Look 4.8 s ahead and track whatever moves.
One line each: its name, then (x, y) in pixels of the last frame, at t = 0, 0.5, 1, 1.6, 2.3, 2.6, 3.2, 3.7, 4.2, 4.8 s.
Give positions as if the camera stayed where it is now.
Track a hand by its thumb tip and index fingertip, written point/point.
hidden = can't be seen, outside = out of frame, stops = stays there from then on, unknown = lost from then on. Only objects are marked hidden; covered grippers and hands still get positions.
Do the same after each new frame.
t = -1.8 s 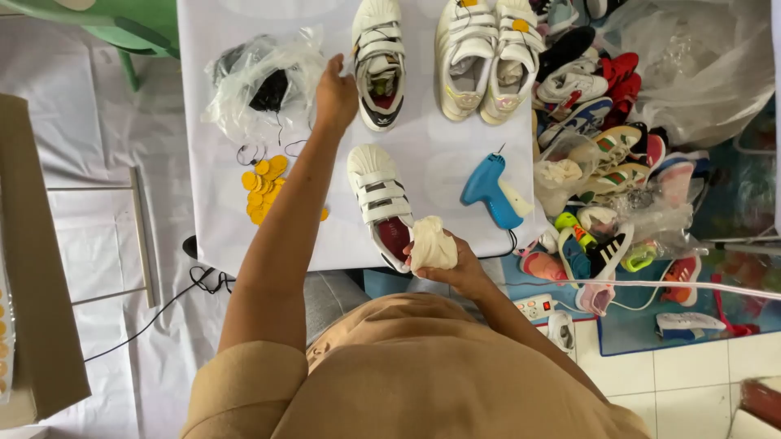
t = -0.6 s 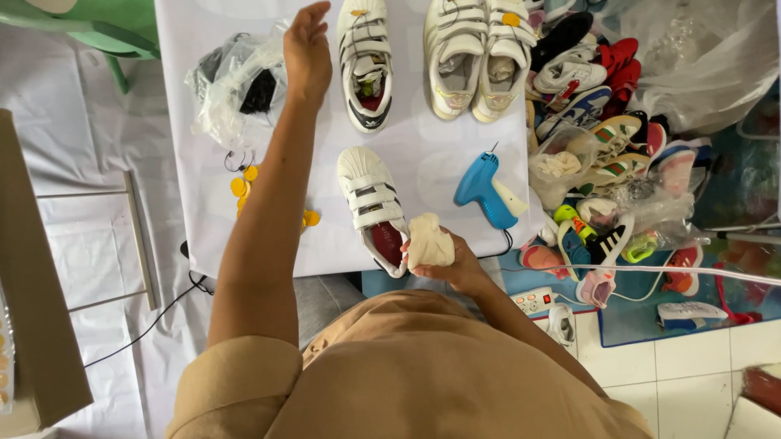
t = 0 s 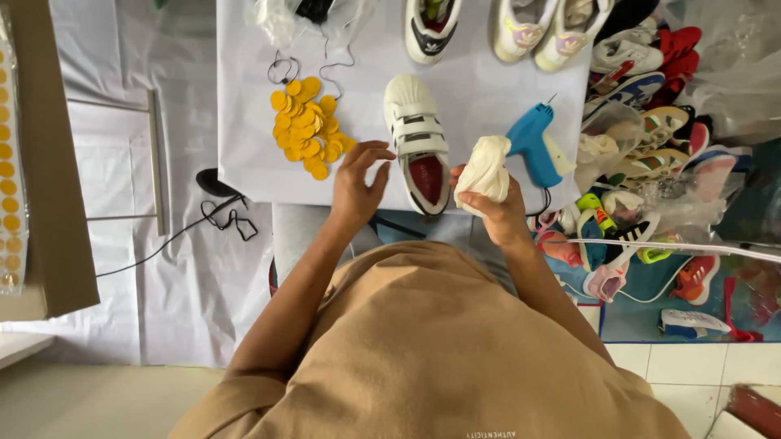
white velcro sneaker with black stripes and red insole: (417, 143) (414, 139) (412, 143) (412, 146) (413, 159) (412, 159) (413, 161) (413, 157) (412, 146) (411, 138)
crumpled white paper wad: (483, 172) (447, 205) (459, 182) (460, 179) (461, 183) (458, 182) (460, 185) (459, 180) stops
left hand: (385, 162)/(394, 157) (451, 153)/(451, 138) (445, 152)/(442, 145) (450, 146)/(441, 145) (450, 151)/(440, 150) (450, 150)/(439, 149) (451, 152)/(440, 150) (446, 147)/(439, 147) (441, 143)/(437, 145) (443, 144)/(446, 142)
right hand: (457, 196)/(467, 167) (426, 230)/(438, 193) (437, 204)/(452, 177) (433, 194)/(459, 168) (432, 199)/(453, 176) (431, 198)/(450, 177) (430, 201)/(449, 180) (430, 198)/(450, 176) (431, 197)/(450, 175) (431, 190)/(448, 167)

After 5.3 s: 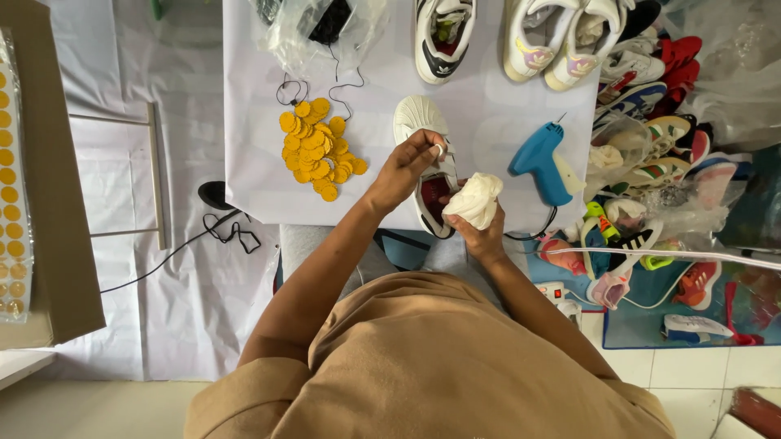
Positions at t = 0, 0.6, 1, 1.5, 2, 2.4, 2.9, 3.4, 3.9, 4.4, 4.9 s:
crumpled white paper wad: (475, 200) (473, 198) (474, 197) (476, 198) (473, 201) (450, 210) (445, 225) (442, 181) (448, 214) (443, 214) (429, 172)
left hand: (436, 149)/(444, 146) (388, 150)/(394, 148) (357, 152)/(366, 155) (424, 146)/(438, 127) (504, 200)/(500, 147) (484, 207)/(493, 186) (481, 180)/(461, 217) (453, 124)/(450, 162) (478, 202)/(475, 183) (473, 166)/(495, 159) (422, 122)/(434, 118)
right hand: (438, 215)/(459, 185) (436, 217)/(456, 187) (440, 214)/(457, 184) (446, 213)/(462, 187) (443, 217)/(457, 193) (424, 232)/(425, 212) (413, 268)/(435, 238) (412, 186)/(419, 173) (428, 256)/(419, 251) (411, 248)/(419, 232) (410, 184)/(418, 179)

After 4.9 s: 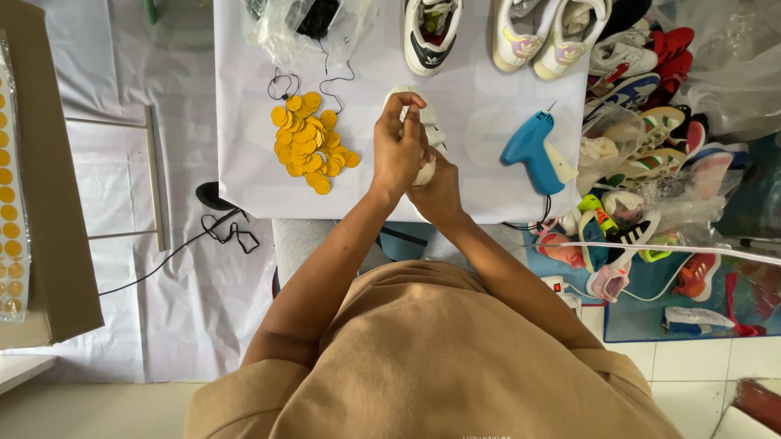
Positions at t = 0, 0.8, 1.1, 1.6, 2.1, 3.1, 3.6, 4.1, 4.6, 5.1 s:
crumpled white paper wad: (422, 161) (434, 163) (410, 164) (480, 155) (474, 147) stops
left hand: (412, 111)/(425, 106) (465, 182)/(449, 154) (436, 164)/(421, 159) (464, 167)/(454, 138) (415, 162)/(411, 149) (430, 152)/(435, 147) (361, 153)/(367, 148) (413, 172)/(407, 145) (431, 169)/(427, 152) (421, 172)/(417, 151)
right hand: (404, 174)/(412, 170) (412, 218)/(435, 172) (443, 218)/(456, 174) (472, 189)/(485, 158) (461, 167)/(490, 147) (440, 162)/(447, 138) (438, 166)/(433, 142) (425, 161)/(436, 151) (440, 149)/(446, 151) (426, 156)/(424, 159)

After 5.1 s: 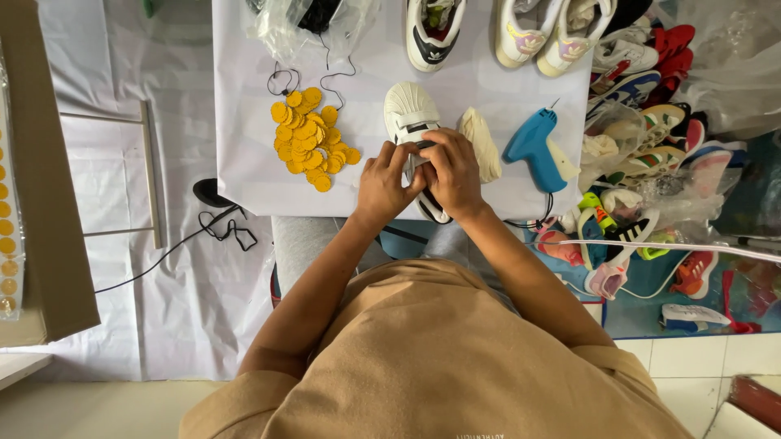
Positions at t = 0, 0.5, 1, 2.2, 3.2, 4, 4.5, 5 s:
left hand: (420, 169)/(416, 148) (418, 171)/(409, 151) (422, 171)/(411, 147) (417, 172)/(408, 151) (417, 173)/(410, 149) (432, 140)/(442, 135) (437, 146)/(442, 134) (434, 148)/(438, 136)
right hand: (426, 153)/(423, 156) (418, 155)/(425, 154) (430, 153)/(418, 155) (425, 163)/(422, 154) (432, 156)/(435, 157) (445, 170)/(450, 137) (453, 168)/(448, 134) (449, 170)/(448, 144)

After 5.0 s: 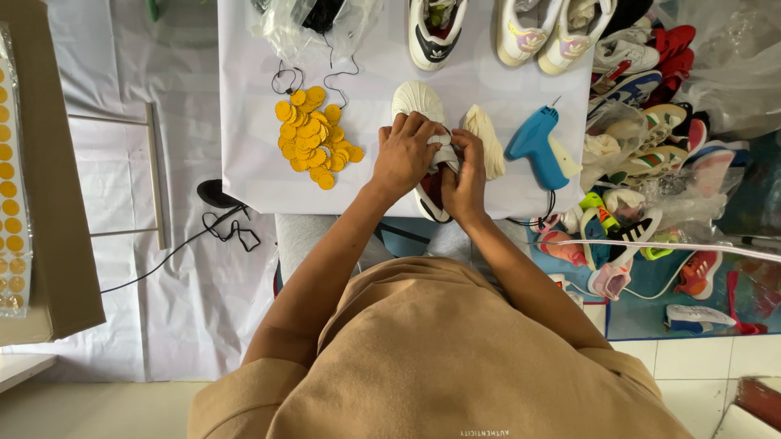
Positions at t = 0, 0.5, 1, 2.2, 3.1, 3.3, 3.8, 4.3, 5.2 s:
left hand: (437, 145)/(440, 134) (438, 146)/(440, 134) (434, 124)/(440, 127) (409, 151)/(399, 138) (405, 154)/(398, 139) (406, 152)/(400, 138) (408, 152)/(402, 139) (409, 153)/(400, 138) (403, 153)/(398, 138)
right hand: (451, 166)/(450, 141) (453, 166)/(446, 141) (453, 165)/(444, 138) (429, 162)/(420, 127) (424, 134)/(424, 130) (439, 130)/(435, 122) (422, 140)/(413, 134) (416, 140)/(424, 142) (418, 144)/(427, 145)

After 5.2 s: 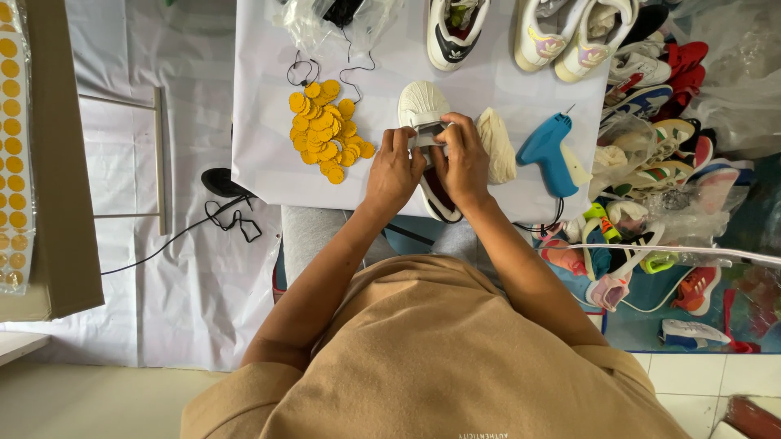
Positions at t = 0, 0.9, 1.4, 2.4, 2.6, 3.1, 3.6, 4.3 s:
left hand: (416, 151)/(412, 136) (424, 133)/(418, 117) (444, 118)/(447, 111) (371, 111)/(374, 113) (368, 119)/(374, 119) (412, 131)/(410, 125) (408, 139)/(396, 125) (405, 140)/(403, 126)
right hand: (433, 143)/(442, 144) (433, 146)/(462, 112) (432, 150)/(460, 110) (438, 147)/(455, 118) (437, 149)/(452, 121) (438, 134)/(446, 103) (419, 135)/(415, 110) (434, 113)/(436, 106)

